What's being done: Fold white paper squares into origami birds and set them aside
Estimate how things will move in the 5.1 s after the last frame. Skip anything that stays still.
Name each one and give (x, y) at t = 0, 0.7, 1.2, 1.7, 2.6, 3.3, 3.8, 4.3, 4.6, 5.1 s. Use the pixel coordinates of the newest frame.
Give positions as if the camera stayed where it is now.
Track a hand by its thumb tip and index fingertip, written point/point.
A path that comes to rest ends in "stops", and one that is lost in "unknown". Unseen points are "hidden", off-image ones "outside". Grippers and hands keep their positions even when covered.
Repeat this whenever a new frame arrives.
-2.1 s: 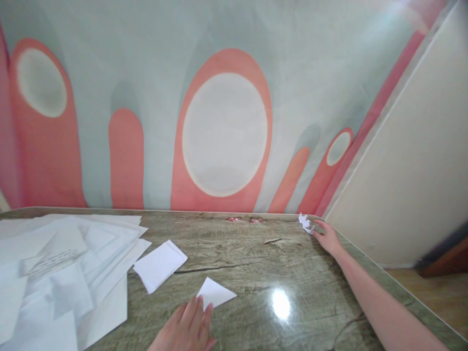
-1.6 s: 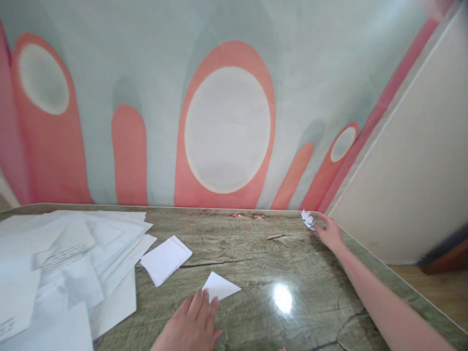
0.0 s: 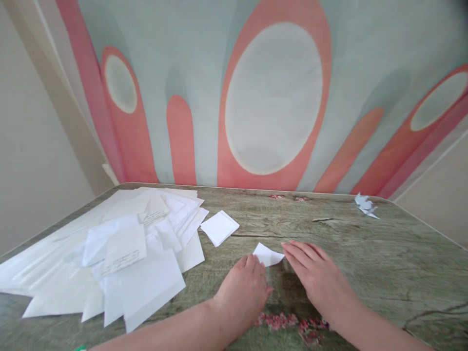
white folded paper square: (268, 256) (264, 256) (262, 256) (263, 256) (266, 257) (273, 271) (271, 269) (269, 262) (271, 263) (269, 259)
left hand: (271, 289)/(262, 271) (267, 289)/(258, 269) (249, 288)/(246, 284) (252, 290)/(248, 285) (256, 267)/(260, 243) (265, 277)/(270, 277) (266, 279)/(268, 279) (266, 274)/(269, 276) (265, 263)/(267, 266) (262, 261)/(269, 253)
right hand: (299, 262)/(282, 255) (278, 276)/(265, 266) (290, 272)/(277, 265) (276, 259)/(266, 245) (272, 254)/(267, 262) (294, 274)/(285, 278) (291, 277)/(281, 275) (286, 279)/(277, 278) (286, 267)/(286, 277) (284, 257)/(290, 269)

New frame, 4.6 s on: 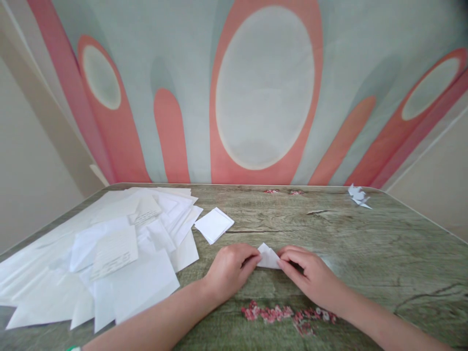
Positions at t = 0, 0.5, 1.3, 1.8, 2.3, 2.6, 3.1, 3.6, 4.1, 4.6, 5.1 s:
left hand: (260, 259)/(262, 262) (257, 257)/(263, 249) (284, 313)/(277, 261) (282, 311)/(278, 265) (261, 276)/(281, 267) (258, 267)/(264, 259) (261, 271)/(266, 260) (265, 274)/(271, 267) (263, 269)/(269, 266) stops
right hand: (280, 262)/(280, 272) (279, 252)/(284, 264) (279, 254)/(281, 259) (278, 253)/(273, 250) (277, 257)/(272, 257) (276, 260)/(272, 256) (275, 256)/(277, 266) (275, 255)/(282, 264) (274, 253)/(280, 262) (273, 251)/(281, 261) (272, 250)/(278, 258)

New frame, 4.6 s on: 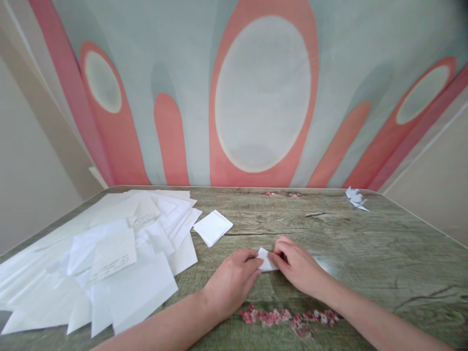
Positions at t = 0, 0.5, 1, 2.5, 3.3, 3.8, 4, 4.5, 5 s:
white folded paper square: (265, 260) (264, 261) (265, 262) (266, 261) (267, 254) (262, 250) stops
left hand: (258, 272)/(267, 267) (258, 271)/(265, 269) (259, 274)/(265, 270) (264, 279)/(268, 265) (264, 274)/(267, 256) stops
right hand: (272, 253)/(280, 263) (271, 253)/(277, 261) (272, 254)/(277, 260) (271, 253)/(277, 258) (281, 248)/(273, 249) (269, 265)/(261, 260) (270, 267)/(262, 261) (291, 263)/(282, 257) (289, 261)/(269, 252)

